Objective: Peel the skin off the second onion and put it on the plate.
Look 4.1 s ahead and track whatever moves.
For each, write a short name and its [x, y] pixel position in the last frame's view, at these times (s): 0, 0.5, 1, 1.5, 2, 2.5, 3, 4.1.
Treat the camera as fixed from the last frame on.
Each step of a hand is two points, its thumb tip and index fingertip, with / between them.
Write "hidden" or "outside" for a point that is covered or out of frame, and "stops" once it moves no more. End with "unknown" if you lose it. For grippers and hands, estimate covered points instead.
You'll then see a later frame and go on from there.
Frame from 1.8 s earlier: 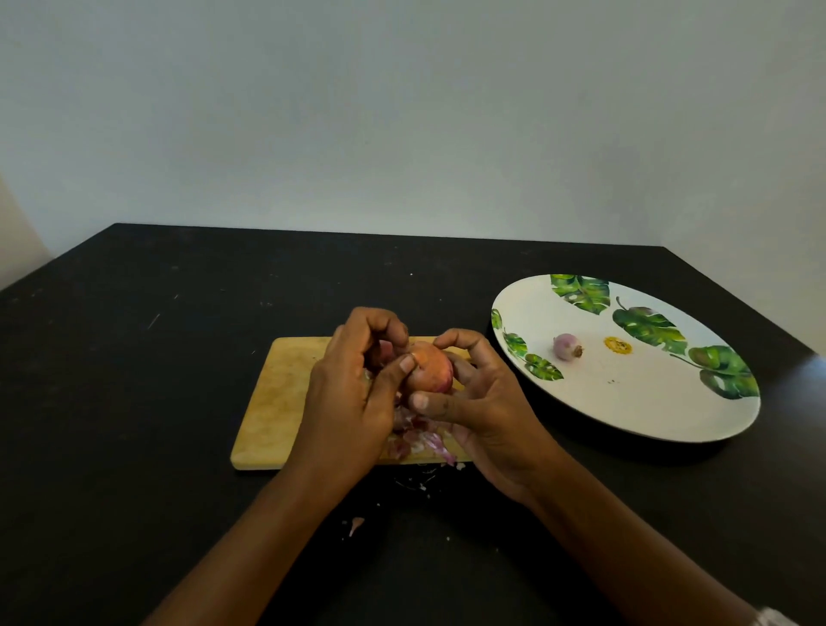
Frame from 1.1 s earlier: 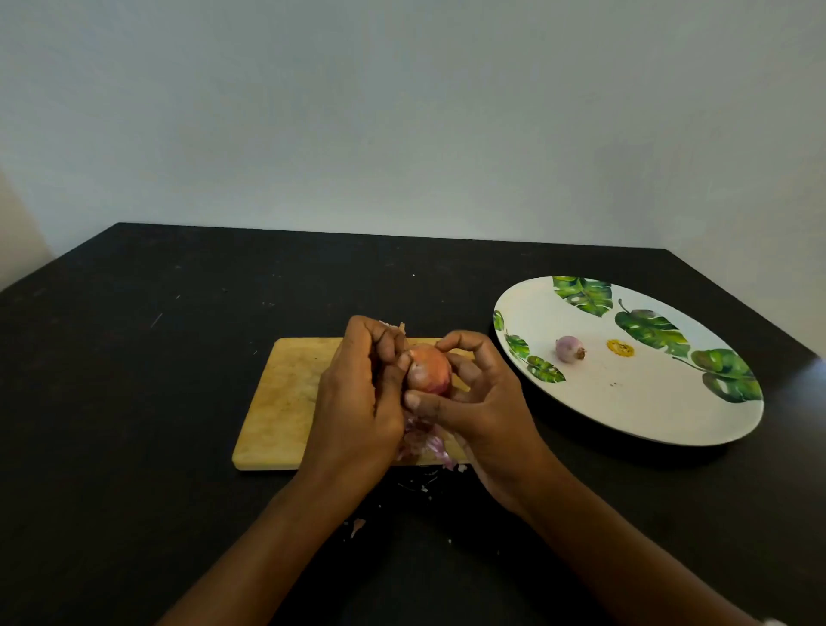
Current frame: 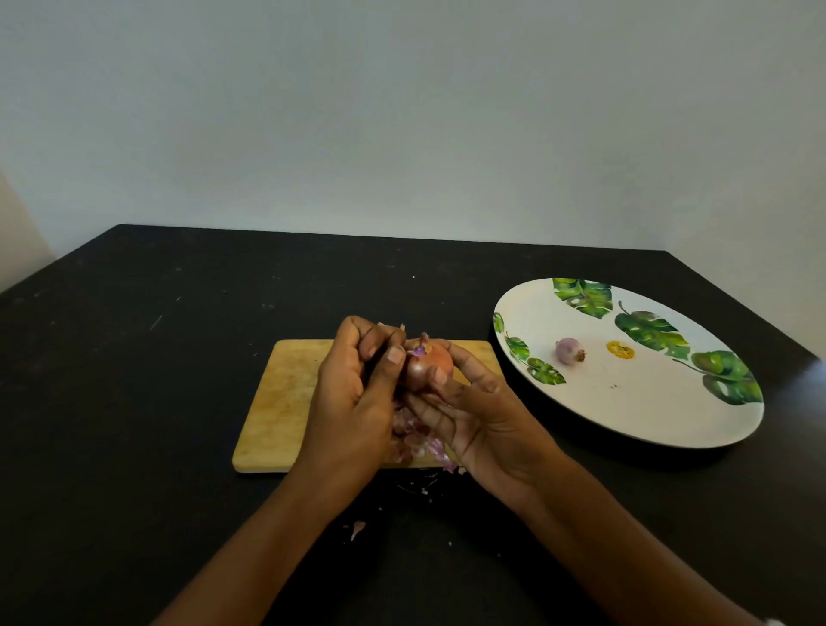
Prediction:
red onion: [429, 364] [441, 347] [449, 346] [436, 353] [440, 353] [433, 367] [423, 374] [418, 360]
left hand: [399, 340]/[392, 358] [383, 335]/[377, 346] [399, 360]/[395, 339] [414, 362]/[414, 333] [412, 358]/[414, 333] [416, 359]/[415, 325] [411, 369]/[391, 348] [372, 342]/[329, 329]
right hand: [431, 375]/[413, 342] [453, 347]/[423, 341] [475, 339]/[426, 343] [451, 343]/[414, 349] [440, 376]/[434, 330] [421, 393]/[413, 338] [412, 400]/[398, 347] [424, 385]/[404, 336]

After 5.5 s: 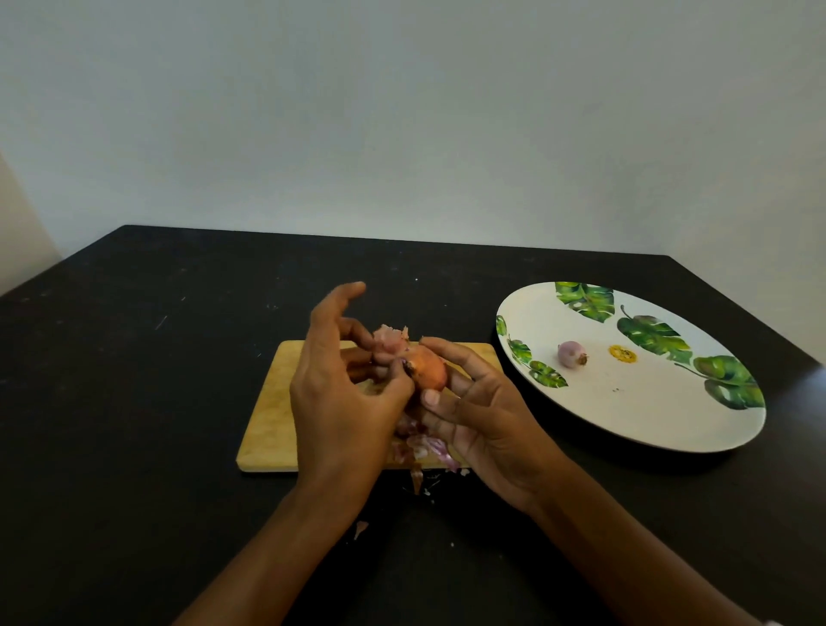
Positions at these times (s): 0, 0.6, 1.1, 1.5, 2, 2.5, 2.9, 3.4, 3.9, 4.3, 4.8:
red onion: [422, 370] [425, 364] [437, 353] [452, 347] [467, 343] [485, 336] [439, 356] [451, 349] [491, 335] [474, 340] [458, 348]
left hand: [411, 363]/[367, 279] [394, 351]/[350, 304] [388, 350]/[373, 307] [392, 355]/[378, 311] [429, 385]/[419, 321] [408, 376]/[419, 352] [413, 367]/[416, 335] [425, 377]/[426, 346] [413, 373]/[416, 338] [406, 371]/[409, 326] [411, 358]/[408, 336]
right hand: [418, 400]/[412, 340] [435, 387]/[412, 337] [461, 367]/[411, 348] [482, 356]/[427, 341] [491, 338]/[441, 337] [507, 331]/[469, 332] [460, 347]/[429, 345] [472, 347]/[439, 338] [498, 348]/[489, 311] [476, 354]/[465, 318] [466, 362]/[459, 320]

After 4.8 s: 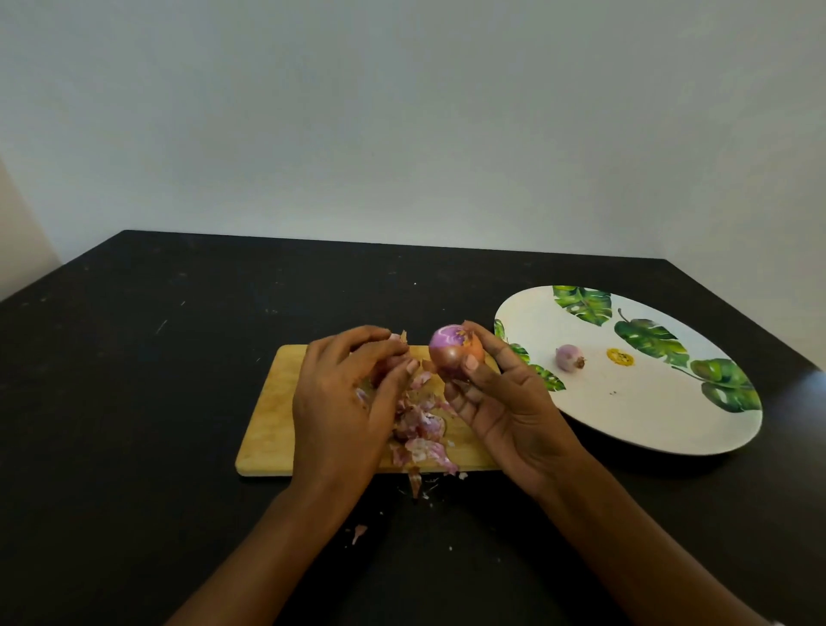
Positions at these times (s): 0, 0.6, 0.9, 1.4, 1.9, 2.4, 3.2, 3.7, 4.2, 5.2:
red onion: [456, 351] [443, 371] [440, 375] [437, 378] [434, 380] [437, 364] [458, 349] [448, 355] [440, 359] [444, 377]
left hand: [408, 361]/[405, 339] [416, 390]/[430, 349] [418, 384]/[420, 339] [414, 389]/[417, 350] [407, 384]/[421, 376] [398, 396]/[423, 381] [398, 383]/[409, 376] [425, 358]/[387, 308] [419, 377]/[423, 369] [420, 377]/[418, 346]
right hand: [463, 365]/[456, 324] [432, 393]/[433, 343] [428, 398]/[430, 348] [423, 404]/[425, 353] [421, 397]/[422, 355] [454, 359]/[427, 352] [488, 339]/[430, 345] [471, 345]/[430, 352] [468, 352]/[424, 355] [458, 363]/[425, 343]

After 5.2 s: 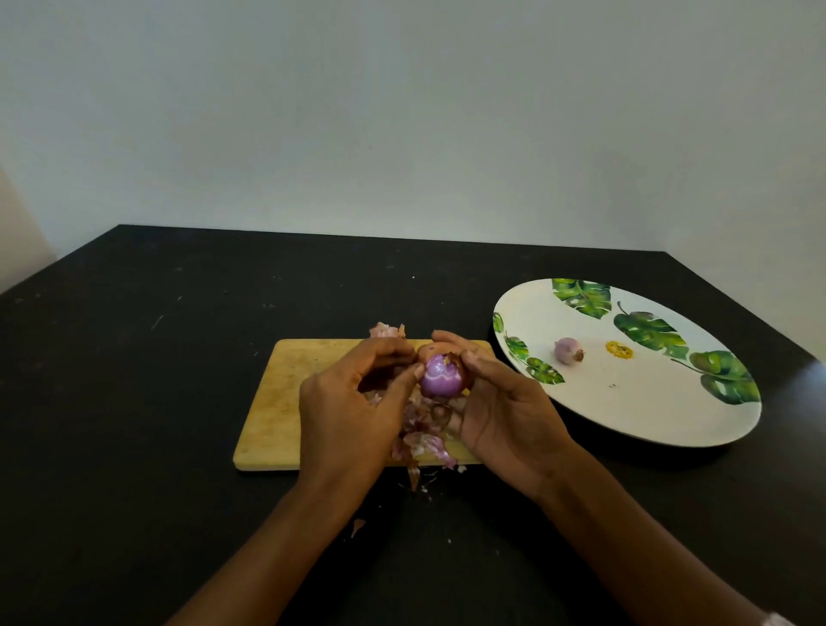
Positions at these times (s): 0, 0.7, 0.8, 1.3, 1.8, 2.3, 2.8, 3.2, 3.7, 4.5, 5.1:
red onion: [443, 370] [439, 365] [440, 365] [441, 371] [434, 375] [434, 379] [418, 376] [421, 377] [425, 371] [415, 374] [435, 373]
left hand: [419, 371]/[416, 339] [418, 366]/[416, 335] [420, 361]/[413, 330] [425, 375]/[429, 351] [429, 367]/[402, 356] [421, 383]/[423, 327] [419, 376]/[383, 351] [400, 357]/[354, 332] [389, 337]/[359, 316] [385, 342]/[397, 355] [365, 342]/[395, 367]
right hand: [457, 356]/[423, 336] [445, 355]/[427, 337] [448, 360]/[427, 334] [442, 366]/[430, 339] [436, 368]/[414, 344] [432, 375]/[426, 345] [423, 376]/[420, 343] [427, 373]/[420, 341] [437, 369]/[428, 338] [427, 370]/[420, 341] [454, 357]/[398, 354]

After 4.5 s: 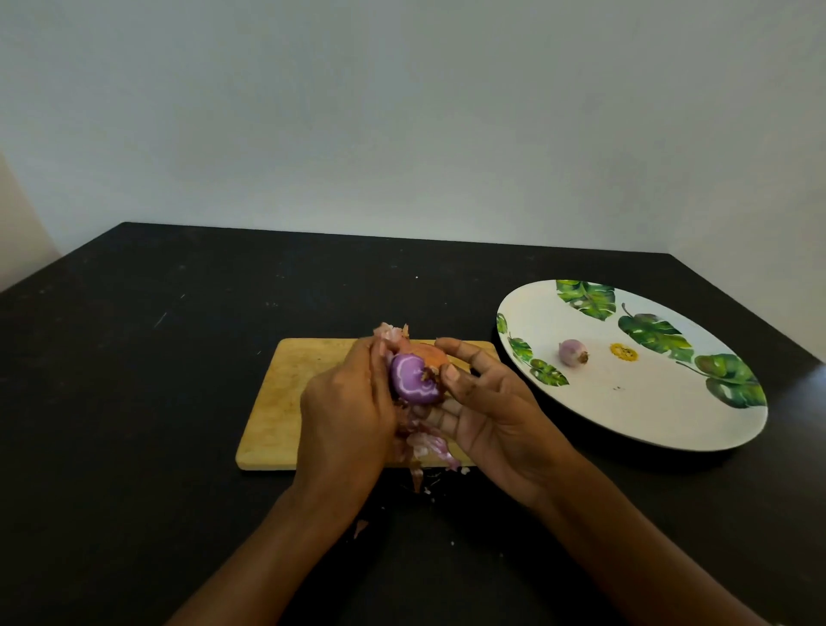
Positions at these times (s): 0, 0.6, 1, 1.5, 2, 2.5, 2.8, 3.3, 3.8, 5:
red onion: [418, 374] [439, 374] [467, 358] [449, 367] [434, 378] [456, 362] [493, 346] [450, 365] [441, 375] [433, 377]
left hand: [388, 342]/[401, 356] [369, 342]/[398, 367] [372, 342]/[393, 348] [420, 346]/[422, 334] [411, 354]/[410, 339] [377, 345]/[395, 349] [337, 318]/[365, 341] [439, 367]/[427, 335] [428, 372]/[417, 344] [407, 375]/[407, 355]
right hand: [431, 371]/[423, 341] [459, 358]/[401, 354] [486, 349]/[451, 345] [466, 351]/[429, 349] [443, 354]/[417, 354] [476, 347]/[431, 342] [503, 328]/[466, 320] [466, 338]/[440, 341] [458, 357]/[423, 350] [451, 361]/[423, 351]

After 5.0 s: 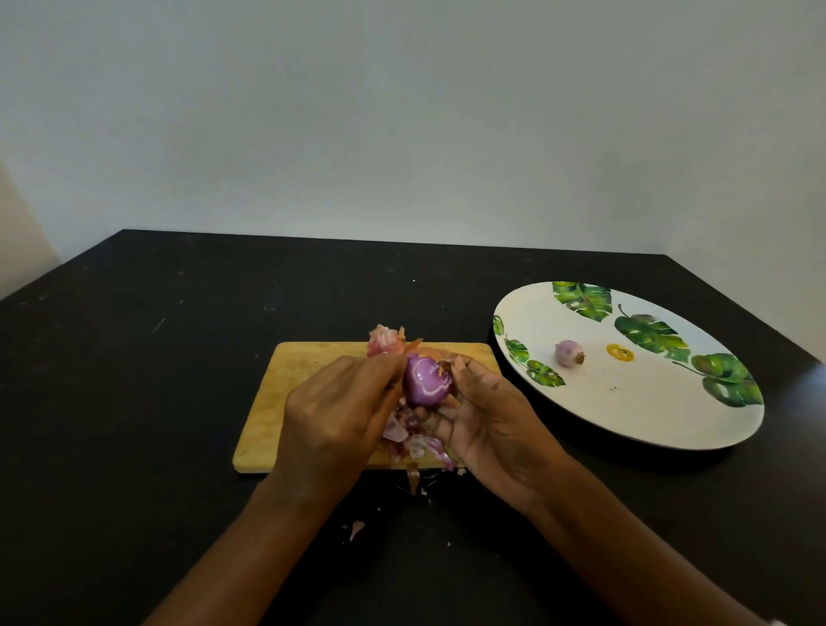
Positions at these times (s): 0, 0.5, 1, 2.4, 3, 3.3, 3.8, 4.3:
red onion: [429, 378] [430, 368] [442, 368] [429, 383] [436, 386] [439, 394] [428, 396] [411, 396]
left hand: [402, 376]/[402, 356] [391, 350]/[365, 329] [397, 391]/[400, 355] [405, 367]/[397, 346] [421, 366]/[423, 338] [429, 381]/[432, 362] [439, 375]/[423, 351] [380, 345]/[391, 343]
right hand: [447, 362]/[419, 353] [452, 360]/[420, 345] [449, 354]/[416, 347] [443, 365]/[415, 355] [450, 359]/[416, 358] [445, 359]/[424, 361] [431, 374]/[419, 356] [419, 382]/[405, 355]

